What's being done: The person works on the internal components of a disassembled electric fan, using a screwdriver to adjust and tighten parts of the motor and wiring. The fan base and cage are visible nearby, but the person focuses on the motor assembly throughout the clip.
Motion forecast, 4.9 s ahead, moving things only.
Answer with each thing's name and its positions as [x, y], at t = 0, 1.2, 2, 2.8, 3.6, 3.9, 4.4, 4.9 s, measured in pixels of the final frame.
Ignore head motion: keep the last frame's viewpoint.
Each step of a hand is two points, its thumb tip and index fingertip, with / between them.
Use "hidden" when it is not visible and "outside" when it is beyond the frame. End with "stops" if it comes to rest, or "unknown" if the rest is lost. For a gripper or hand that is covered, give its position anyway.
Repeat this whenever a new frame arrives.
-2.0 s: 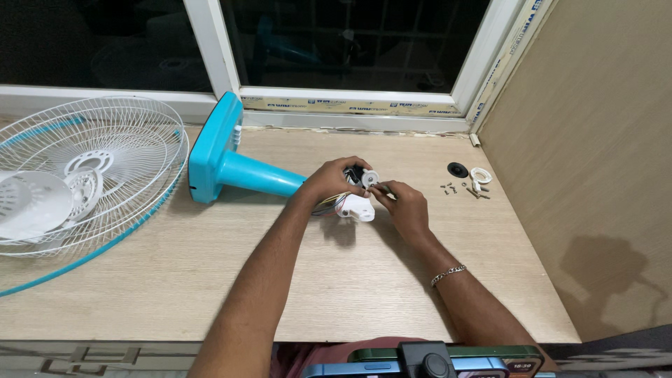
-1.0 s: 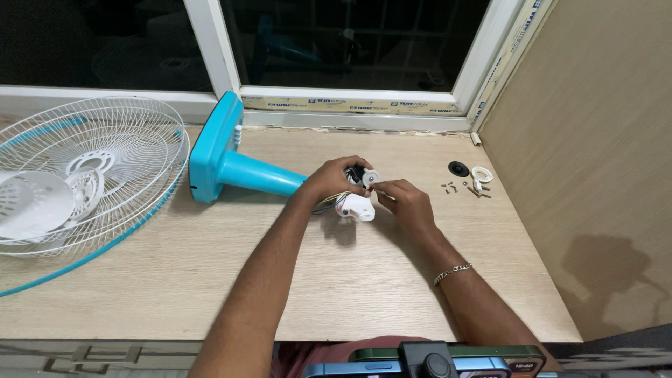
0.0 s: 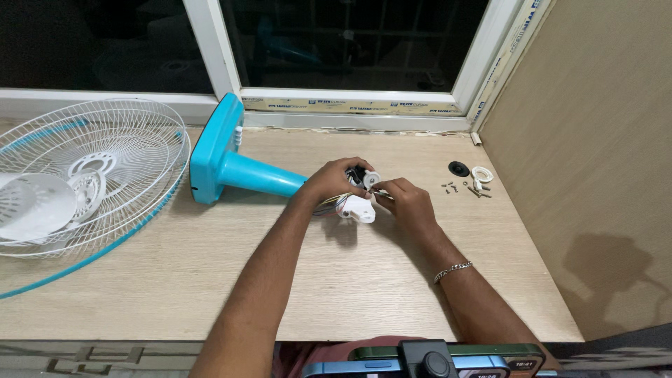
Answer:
green-handled screwdriver: [382, 193] [378, 191] [377, 192] [408, 177] [402, 181] [387, 186] [401, 177] [404, 183]
right hand: [378, 196]/[377, 187] [376, 193]/[379, 187] [375, 194]/[380, 188] [405, 188]/[406, 161] [396, 184]/[396, 180] [381, 189]/[384, 180] [393, 177]/[405, 175] [393, 182]/[407, 179]

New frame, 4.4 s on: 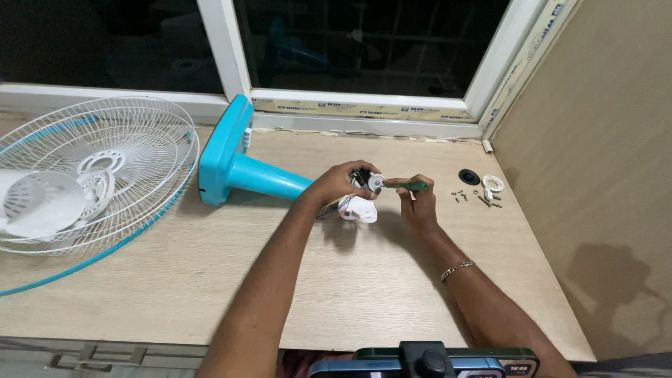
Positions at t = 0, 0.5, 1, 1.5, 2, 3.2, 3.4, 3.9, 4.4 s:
green-handled screwdriver: [407, 186] [410, 192] [402, 194] [392, 195] [389, 194] [391, 194] [392, 193] stops
right hand: [399, 186]/[412, 184] [399, 191]/[413, 188] [389, 193]/[396, 187] [388, 203]/[386, 196] [389, 206]/[383, 195] [389, 203]/[388, 199] [388, 201]/[392, 195] [395, 198]/[390, 192] [388, 195]/[398, 187]

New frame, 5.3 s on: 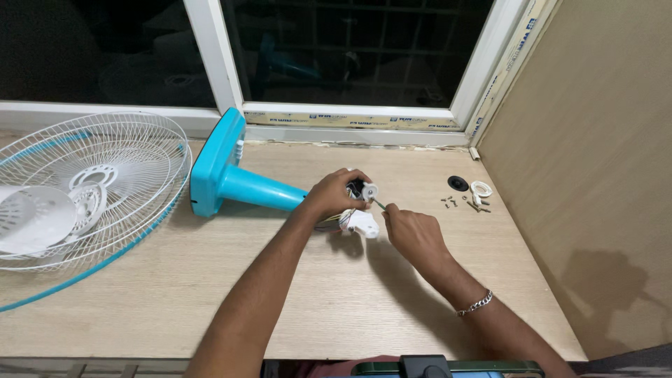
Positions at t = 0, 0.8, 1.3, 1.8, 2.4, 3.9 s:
right hand: [386, 214]/[394, 217] [384, 209]/[386, 206] [381, 209]/[387, 209] [377, 201]/[373, 210] [381, 204]/[386, 208] [386, 209]/[384, 211]

